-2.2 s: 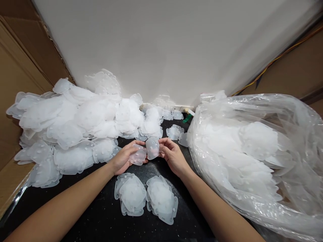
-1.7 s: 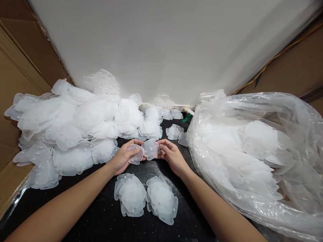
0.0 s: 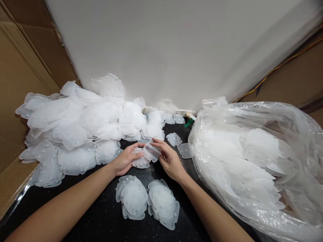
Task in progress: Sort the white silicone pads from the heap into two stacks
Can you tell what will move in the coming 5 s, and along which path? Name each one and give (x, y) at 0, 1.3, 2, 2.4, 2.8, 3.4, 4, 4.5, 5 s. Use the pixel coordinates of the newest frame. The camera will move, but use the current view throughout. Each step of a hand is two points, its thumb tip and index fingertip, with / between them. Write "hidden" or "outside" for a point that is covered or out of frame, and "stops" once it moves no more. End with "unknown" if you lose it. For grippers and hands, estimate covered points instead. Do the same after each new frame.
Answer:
white silicone pad: (174, 139) (174, 139) (173, 137) (172, 135) (156, 149) (155, 150) hidden hidden hidden
white silicone pad: (186, 151) (186, 151) (186, 151) (186, 151) (186, 151) (186, 151) (171, 153) (158, 156) (157, 152)
right hand: (159, 156)/(151, 146) (161, 149)/(163, 145) (169, 145)/(166, 141) (171, 143)/(169, 139) (162, 147)/(161, 143) (164, 148)/(162, 143) (184, 154)/(173, 140) (162, 146)/(160, 147) (168, 139)/(161, 144)

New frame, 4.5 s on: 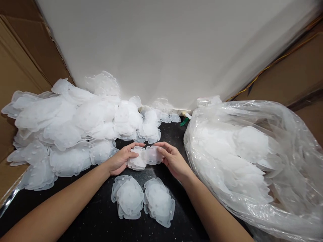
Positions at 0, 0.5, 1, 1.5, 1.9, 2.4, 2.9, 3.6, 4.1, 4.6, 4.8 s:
white silicone pad: hidden hidden hidden (152, 135) (149, 135) (152, 145) (143, 152) (152, 162) (148, 155) (148, 153) (146, 156)
left hand: (142, 155)/(145, 146) (141, 155)/(144, 148) (142, 149)/(145, 148) (143, 155)/(145, 147) (142, 152)/(141, 153) (142, 157)/(143, 152) (141, 155)/(145, 150) (142, 152)/(144, 149) (141, 144)/(144, 150) (140, 143)/(143, 149) (144, 151)/(144, 150)
right hand: (158, 146)/(156, 146) (164, 138)/(157, 143) (165, 139)/(158, 143) (154, 145)/(149, 143) (151, 135)/(147, 136) (159, 145)/(158, 143) (155, 151)/(148, 152) (153, 153)/(153, 149) (155, 148)/(156, 147) (159, 146)/(158, 146) (156, 149)/(154, 146)

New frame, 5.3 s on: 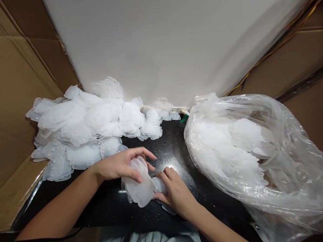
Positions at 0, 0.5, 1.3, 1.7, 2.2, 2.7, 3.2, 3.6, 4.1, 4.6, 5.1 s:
small bunch of white silicone pads: (139, 171) (133, 174) hidden hidden hidden hidden hidden hidden hidden hidden hidden
stack of white silicone pads: (161, 190) (143, 186) (223, 117) (223, 120) stops
white silicone pad: hidden hidden hidden hidden hidden hidden (148, 145) (146, 147) (146, 162) (136, 157) (137, 157)
white silicone pad: hidden hidden hidden hidden hidden hidden hidden hidden (148, 145) (156, 157) (157, 156)
left hand: (144, 179)/(152, 159) (131, 184)/(137, 162) (140, 175)/(143, 169) (137, 170)/(140, 165) (140, 163)/(144, 160) (134, 155)/(143, 147) (141, 152)/(144, 145) (144, 151)/(145, 140) (148, 158)/(142, 159) (137, 142)/(139, 146) (134, 139)/(143, 146)
right hand: (151, 193)/(155, 179) (131, 191)/(136, 177) (203, 118)/(207, 104) unknown

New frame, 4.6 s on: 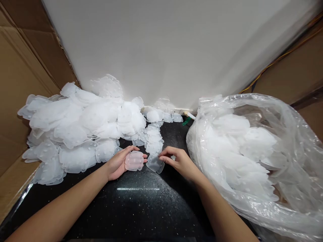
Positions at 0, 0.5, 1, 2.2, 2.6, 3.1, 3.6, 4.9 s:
white silicone pad: (134, 161) (135, 160) (135, 160) (138, 181) (137, 194) stops
white silicone pad: (155, 162) (156, 161) (155, 161) (156, 187) stops
white silicone pad: hidden hidden hidden hidden (154, 148) (153, 148) (141, 163) (137, 160)
white silicone pad: hidden hidden hidden hidden hidden hidden (152, 148) (148, 154)
left hand: (135, 146)/(138, 150) (132, 142)/(141, 150) (132, 141)/(143, 149) (135, 157)/(148, 179) (141, 177)/(152, 178) (143, 158)/(147, 152) (143, 156)/(145, 150) (137, 164)/(143, 146)
right hand: (160, 159)/(160, 160) (157, 161)/(160, 154) (160, 152)/(158, 151) (164, 159)/(160, 174) (158, 154)/(157, 149) (157, 153)/(156, 153) (153, 152)/(152, 151) (160, 160)/(153, 147)

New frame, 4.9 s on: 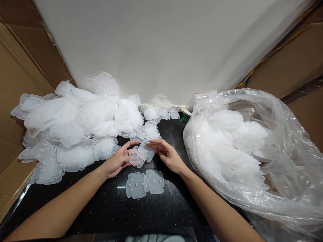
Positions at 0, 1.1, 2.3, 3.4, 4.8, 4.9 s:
white silicone pad: (135, 157) (135, 153) (132, 187) stops
white silicone pad: (146, 151) (156, 147) (154, 184) stops
white silicone pad: hidden hidden hidden (137, 156) (133, 150) (133, 150)
white silicone pad: hidden hidden hidden (133, 140) (126, 135) (126, 135)
left hand: (135, 161)/(141, 143) (126, 137)/(138, 141) (134, 142)/(142, 144) (131, 145)/(138, 140) (123, 136)/(131, 135) (123, 135)/(131, 135)
right hand: (157, 156)/(150, 144) (166, 135)/(156, 143) (157, 139)/(152, 139) (156, 141)/(157, 142) (166, 149)/(162, 151) (161, 152)/(160, 152)

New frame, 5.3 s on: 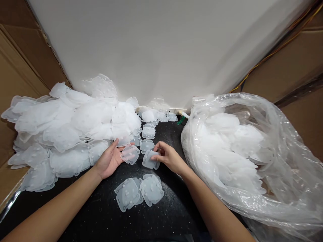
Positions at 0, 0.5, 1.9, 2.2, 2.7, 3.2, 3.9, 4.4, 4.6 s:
white silicone pad: (130, 155) (129, 152) (134, 189) (134, 189) (134, 189) (134, 189) hidden hidden hidden
white silicone pad: (151, 159) (150, 153) (148, 187) (148, 187) (148, 187) (148, 187) hidden hidden hidden
white silicone pad: (123, 138) (122, 137) (130, 144) (132, 153) (132, 153) (132, 156) (132, 170) (132, 190) (132, 190)
white silicone pad: (147, 146) hidden (150, 155) (151, 161) (151, 160) (151, 158) (153, 177) (153, 192) (153, 192)
left hand: (121, 139)/(129, 138) (117, 137)/(129, 138) (124, 142)/(137, 145) (129, 154)/(132, 146) (133, 155)/(129, 137) (129, 154)/(131, 140) (135, 171)/(142, 154) (135, 161)/(135, 164) (132, 156)/(132, 150)
right hand: (151, 157)/(156, 154) (151, 154)/(155, 150) (154, 148)/(154, 149) (159, 161)/(155, 161) (154, 161)/(154, 155) (156, 149)/(156, 147) (153, 170)/(155, 161) (161, 139)/(161, 131) (146, 135)/(149, 127)

